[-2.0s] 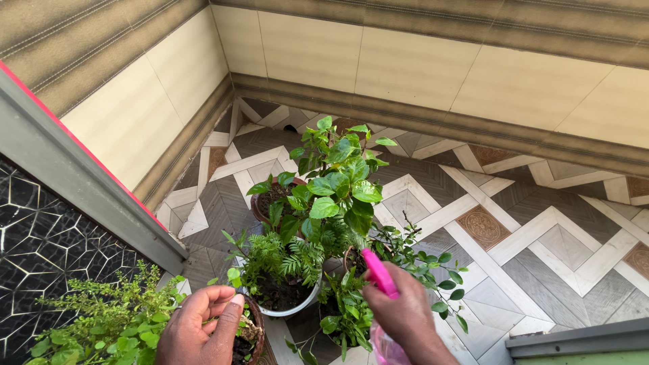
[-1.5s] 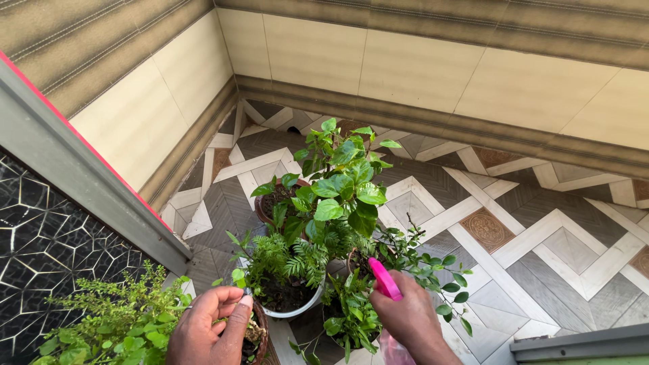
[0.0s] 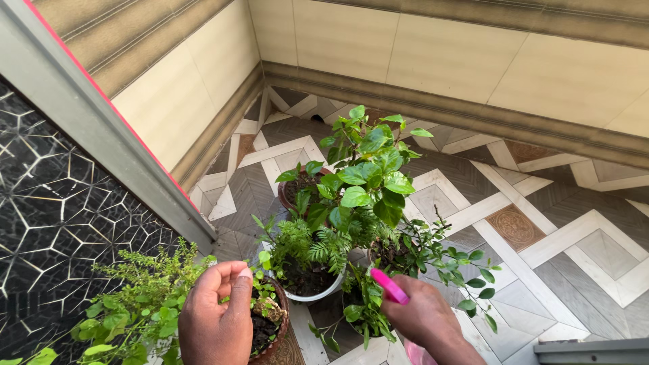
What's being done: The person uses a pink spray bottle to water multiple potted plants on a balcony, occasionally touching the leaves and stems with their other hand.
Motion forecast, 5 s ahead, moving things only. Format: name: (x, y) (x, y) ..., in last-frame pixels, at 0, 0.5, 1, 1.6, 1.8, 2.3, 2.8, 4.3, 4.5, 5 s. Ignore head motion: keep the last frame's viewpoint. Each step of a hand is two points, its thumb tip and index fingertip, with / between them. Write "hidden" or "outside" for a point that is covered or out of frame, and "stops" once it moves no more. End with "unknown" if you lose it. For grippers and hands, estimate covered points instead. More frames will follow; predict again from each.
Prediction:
pink spray bottle: (396, 293) (427, 280) (415, 277) (407, 278) (405, 280) (403, 281) (401, 282) (400, 287) stops
left hand: (246, 274)/(240, 269) (250, 274)/(244, 269) (260, 278)/(255, 271) (264, 281)/(258, 273) (265, 282)/(259, 272) (266, 282)/(260, 272) (267, 282)/(262, 272) (277, 276)/(271, 271) stops
right hand: (389, 305)/(393, 304) (414, 284)/(419, 282) (399, 275)/(403, 261) (392, 279)/(395, 264) (390, 280)/(392, 263) (388, 281)/(389, 265) (387, 282)/(389, 266) (384, 288)/(386, 271) (383, 289)/(386, 271) (379, 291)/(383, 274)

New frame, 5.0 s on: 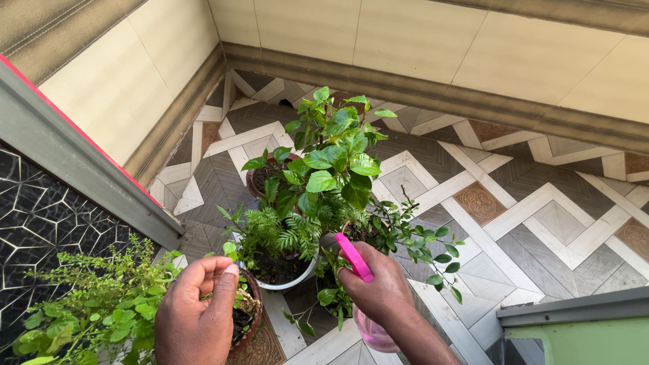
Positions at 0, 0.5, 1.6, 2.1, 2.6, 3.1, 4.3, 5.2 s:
pink spray bottle: (360, 268) (360, 267) (374, 261) (356, 281) (322, 314) (319, 310) (284, 337) (301, 324)
left hand: (233, 270)/(227, 265) (217, 262)/(212, 258) (228, 259)/(217, 254) (186, 261)/(187, 258) (163, 263)/(170, 255) outside (47, 360)/(109, 306) (34, 364)/(90, 315)
right hand: (343, 273)/(347, 256) (338, 274)/(344, 256) (356, 267)/(362, 258) (338, 294)/(345, 287) (311, 332)/(306, 313) (296, 330)/(285, 307) (268, 356)/(261, 337) (281, 345)/(275, 322)

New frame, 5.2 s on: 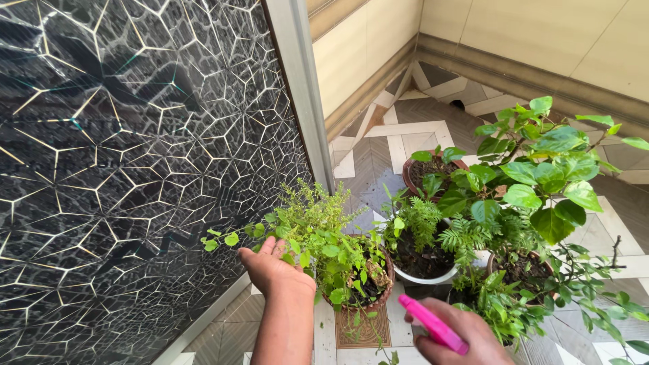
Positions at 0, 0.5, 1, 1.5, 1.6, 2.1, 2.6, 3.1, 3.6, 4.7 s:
pink spray bottle: (443, 333) (450, 331) (454, 326) (450, 327) (454, 329) (448, 330) (474, 311) (486, 312) (502, 312) (504, 313)
left hand: (240, 251)/(272, 233) (241, 250)/(274, 235) (243, 251)/(275, 236) (243, 249)/(275, 233) (242, 248)/(274, 231) (232, 243)/(261, 225) (358, 215)/(346, 182) (410, 256)/(398, 238) (404, 256)/(386, 235) (399, 255)/(379, 237)
right hand: (418, 342)/(413, 316) (429, 337)/(418, 316) (427, 326)/(427, 305) (425, 332)/(419, 311) (430, 337)/(419, 311) (427, 335)/(424, 315) (452, 311)/(456, 292) (470, 314)/(478, 311) (486, 313)/(488, 294) (489, 314)/(491, 298)

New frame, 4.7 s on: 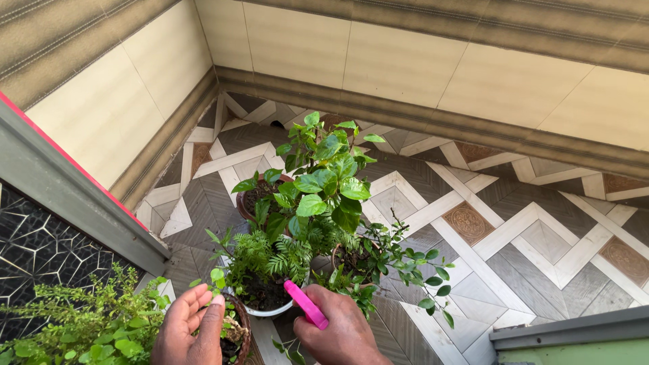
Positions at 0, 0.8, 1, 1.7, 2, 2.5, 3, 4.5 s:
pink spray bottle: (313, 313) (328, 302) (328, 301) (327, 303) (335, 298) (332, 304) (329, 303) (357, 281)
right hand: (299, 323)/(303, 304) (314, 310)/(315, 294) (315, 310)/(316, 293) (314, 312)/(316, 294) (322, 304)/(323, 289) (331, 315)/(331, 316) (319, 314)/(323, 305) (342, 283)/(343, 270)

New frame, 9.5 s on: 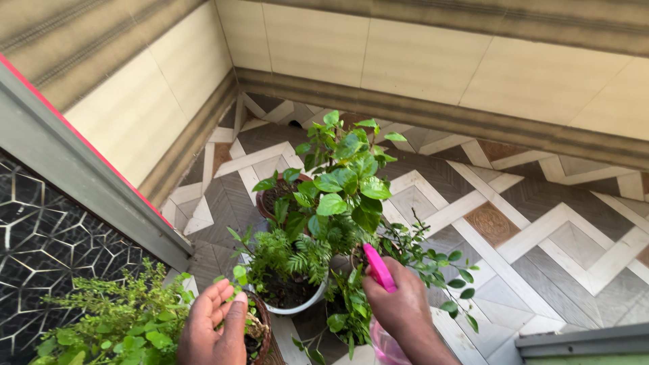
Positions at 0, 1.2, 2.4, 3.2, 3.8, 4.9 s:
pink spray bottle: (384, 279) (347, 311) (354, 302) (410, 269) (393, 272) (367, 287)
left hand: (243, 296)/(222, 279) (244, 292)/(222, 283) (225, 300)/(213, 285) (233, 292)/(216, 281) (241, 295)/(225, 283) (242, 296)/(222, 283)
right hand: (369, 277)/(373, 272) (336, 321)/(342, 313) (348, 310)/(352, 308) (389, 258)/(394, 250) (370, 266)/(376, 253) (353, 289)/(355, 284)

